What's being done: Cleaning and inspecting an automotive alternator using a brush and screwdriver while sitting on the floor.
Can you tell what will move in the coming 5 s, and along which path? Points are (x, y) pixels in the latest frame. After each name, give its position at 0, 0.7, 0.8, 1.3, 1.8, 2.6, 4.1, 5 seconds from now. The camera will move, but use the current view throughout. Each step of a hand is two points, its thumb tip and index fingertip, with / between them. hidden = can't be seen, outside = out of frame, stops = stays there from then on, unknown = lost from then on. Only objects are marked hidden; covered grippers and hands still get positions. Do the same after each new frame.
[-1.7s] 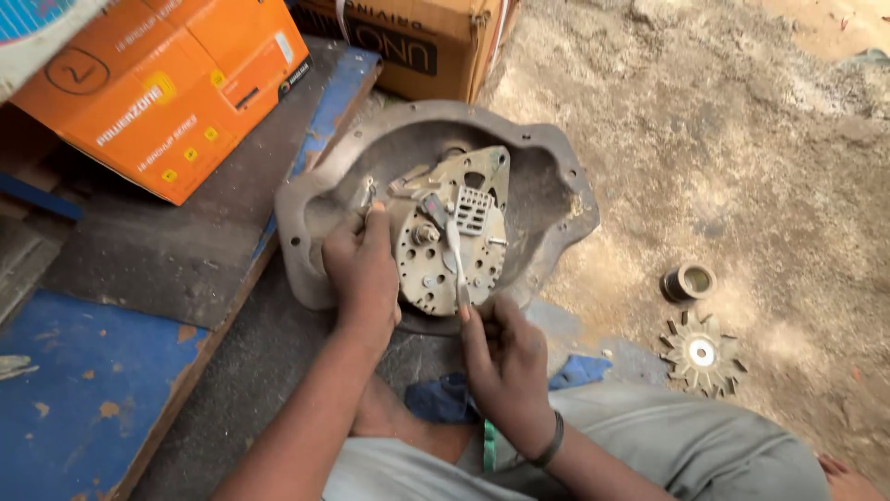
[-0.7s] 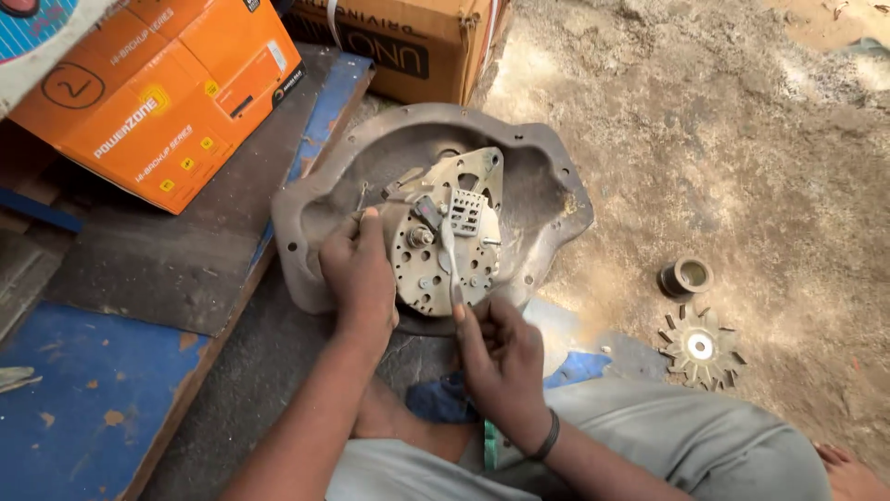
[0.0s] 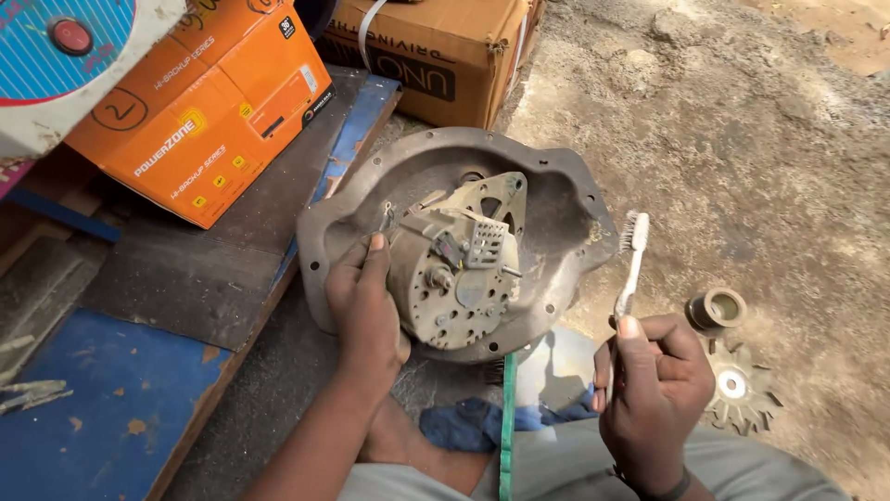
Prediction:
grey alternator rear housing: (451, 278) (469, 322) (468, 320) (467, 316) (447, 311) (458, 321) (491, 360) (495, 368)
white toothbrush: (627, 289) (618, 297) (619, 299) (555, 356) (542, 349) (522, 363) (629, 356) (621, 384)
left hand: (376, 243)/(396, 262) (381, 267)/(423, 278) (380, 269)/(420, 274) (399, 272)/(428, 280) (384, 259)/(410, 258) (397, 270)/(421, 273) (475, 317)/(456, 340) (473, 323)/(449, 358)
right hand: (627, 327)/(619, 340) (626, 327)/(618, 338) (625, 329)/(617, 340) (583, 365)/(574, 352) (569, 367)/(565, 356) (543, 377)/(538, 372) (658, 309)/(671, 320) (647, 324)/(662, 349)

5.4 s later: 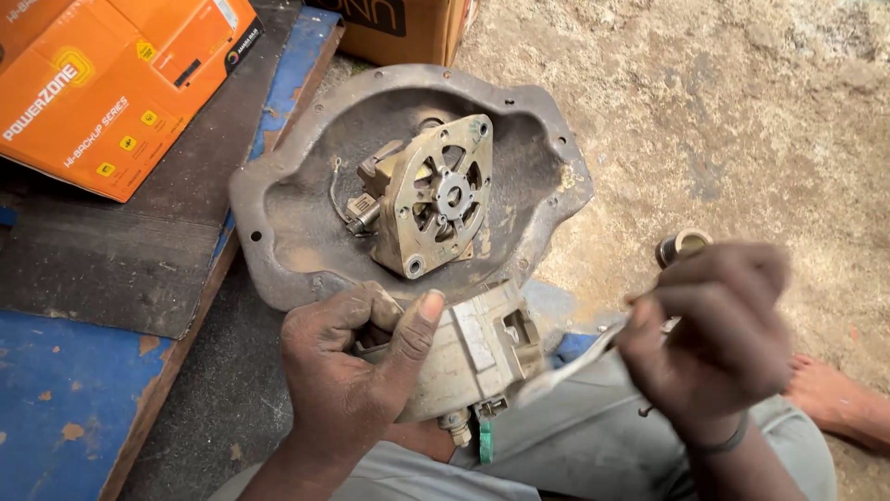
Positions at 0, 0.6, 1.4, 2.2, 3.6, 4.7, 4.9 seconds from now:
grey alternator rear housing: (460, 355) (462, 356) (458, 368) (455, 359) (453, 358) (436, 339) (437, 331)
white toothbrush: (595, 351) (590, 361) (570, 374) (552, 388) (543, 398) (588, 309) (551, 309)
left hand: (434, 306)/(405, 353) (440, 308)/(398, 353) (440, 313)/(397, 359) (431, 308)/(391, 355) (428, 306)/(390, 357) (419, 321)/(379, 355) (430, 316)/(374, 357)
right hand: (630, 293)/(646, 317) (624, 304)/(648, 323) (599, 298)/(628, 322) (579, 322)/(615, 350) (581, 323)/(617, 359) (623, 252)/(632, 298) (572, 262)/(592, 309)

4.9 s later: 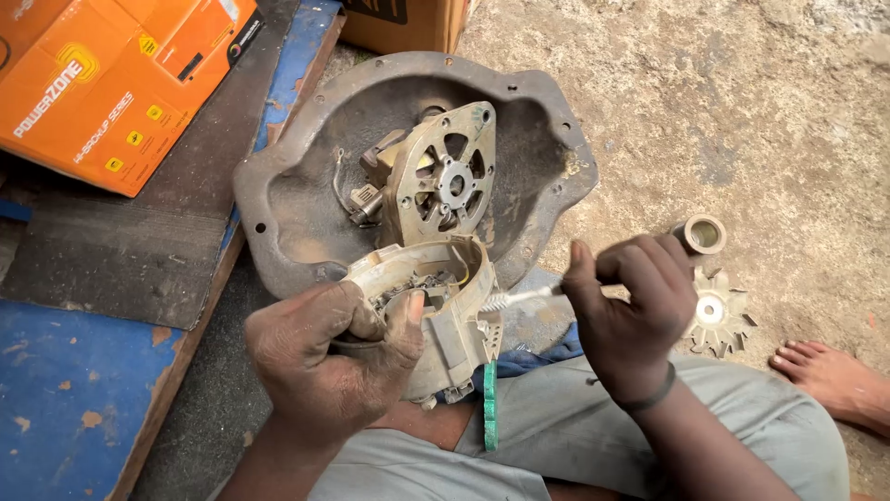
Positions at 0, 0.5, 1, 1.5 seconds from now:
white toothbrush: (549, 291) (564, 298) (582, 252) (566, 302)
right hand: (571, 242)/(592, 290) (601, 237)/(623, 283) (614, 215)/(636, 259) (582, 251)/(619, 300)

